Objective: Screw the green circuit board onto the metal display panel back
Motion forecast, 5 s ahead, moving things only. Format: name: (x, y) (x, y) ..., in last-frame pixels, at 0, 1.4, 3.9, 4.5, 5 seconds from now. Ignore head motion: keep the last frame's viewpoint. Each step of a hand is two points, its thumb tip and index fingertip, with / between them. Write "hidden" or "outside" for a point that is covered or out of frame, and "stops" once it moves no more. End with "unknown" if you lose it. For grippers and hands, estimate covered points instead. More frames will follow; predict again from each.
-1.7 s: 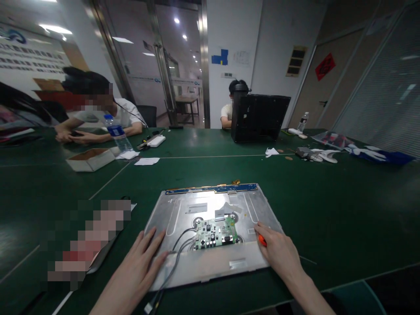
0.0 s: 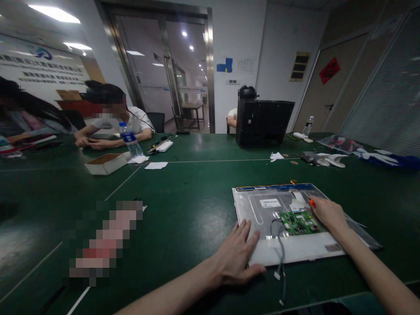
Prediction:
metal display panel: (293, 220) (317, 209) (356, 197) (293, 222) (247, 239)
orange and black screwdriver: (313, 204) (314, 206) (336, 212) (237, 258) (227, 273)
left hand: (267, 274)/(259, 232) (304, 253)/(292, 219) (231, 288)/(240, 252) (226, 249)/(227, 224) (220, 223)/(224, 222)
right hand: (314, 203)/(309, 203) (306, 209)/(307, 208) (331, 210)/(336, 220) (231, 259)/(236, 236) unknown

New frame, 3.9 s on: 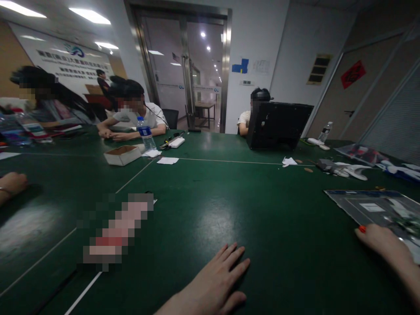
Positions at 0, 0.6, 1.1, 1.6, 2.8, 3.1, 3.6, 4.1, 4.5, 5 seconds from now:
metal display panel: (390, 216) (315, 237) (261, 249) (239, 252) (231, 249) stops
orange and black screwdriver: (363, 230) (249, 267) (239, 284) (224, 308) (229, 220) (231, 220) (268, 214) (269, 214) (265, 213) (230, 219)
left hand: (243, 302)/(253, 262) (239, 256)/(241, 229) (233, 226)/(236, 225) (214, 226)/(222, 223) (211, 224)/(212, 229) (211, 225)/(213, 227) (210, 243)/(212, 246) (209, 256)/(212, 252) (212, 240)/(210, 244) (215, 223)/(211, 223)
right hand: (356, 227)/(363, 240) (243, 268)/(248, 242) unknown

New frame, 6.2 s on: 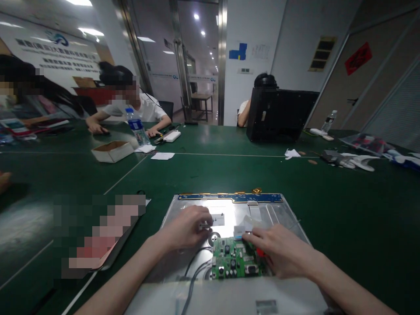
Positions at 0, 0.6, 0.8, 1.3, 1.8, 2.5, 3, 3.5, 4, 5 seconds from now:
green circuit board: (236, 258) (237, 256) (239, 247) (236, 250) (236, 257) (237, 258) (235, 256) (239, 253) stops
orange and black screwdriver: (261, 252) (270, 266) (272, 253) (271, 254) (273, 247) (286, 244) (290, 217) (283, 215) (285, 215) (258, 213)
left hand: (210, 232)/(210, 233) (212, 243)/(218, 242) (213, 242)/(219, 242) (214, 240)/(216, 242) (213, 244)/(217, 241) (214, 245)/(219, 241) (211, 246)/(216, 238) (216, 243)/(220, 236) (215, 218)/(215, 217) (220, 230)/(219, 236)
right hand: (265, 265)/(244, 241) (260, 261)/(249, 245) (263, 251)/(252, 242) (263, 257)/(249, 247) (264, 272)/(249, 238) (271, 251)/(258, 229) (298, 194)/(277, 202) (286, 195)/(273, 209) (289, 193)/(275, 209) (262, 189)/(248, 210)

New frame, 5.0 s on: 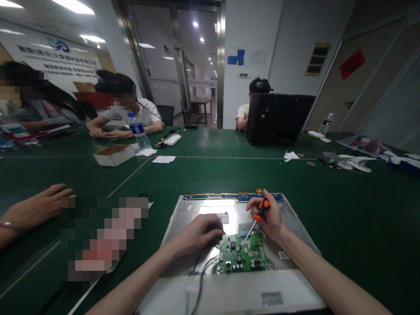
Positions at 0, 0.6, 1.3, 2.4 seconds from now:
orange and black screwdriver: (260, 213) (259, 213) (257, 207) (235, 208)
right hand: (263, 189)/(250, 210) (260, 190)/(248, 210) (262, 187)/(258, 203) (231, 217)/(240, 195)

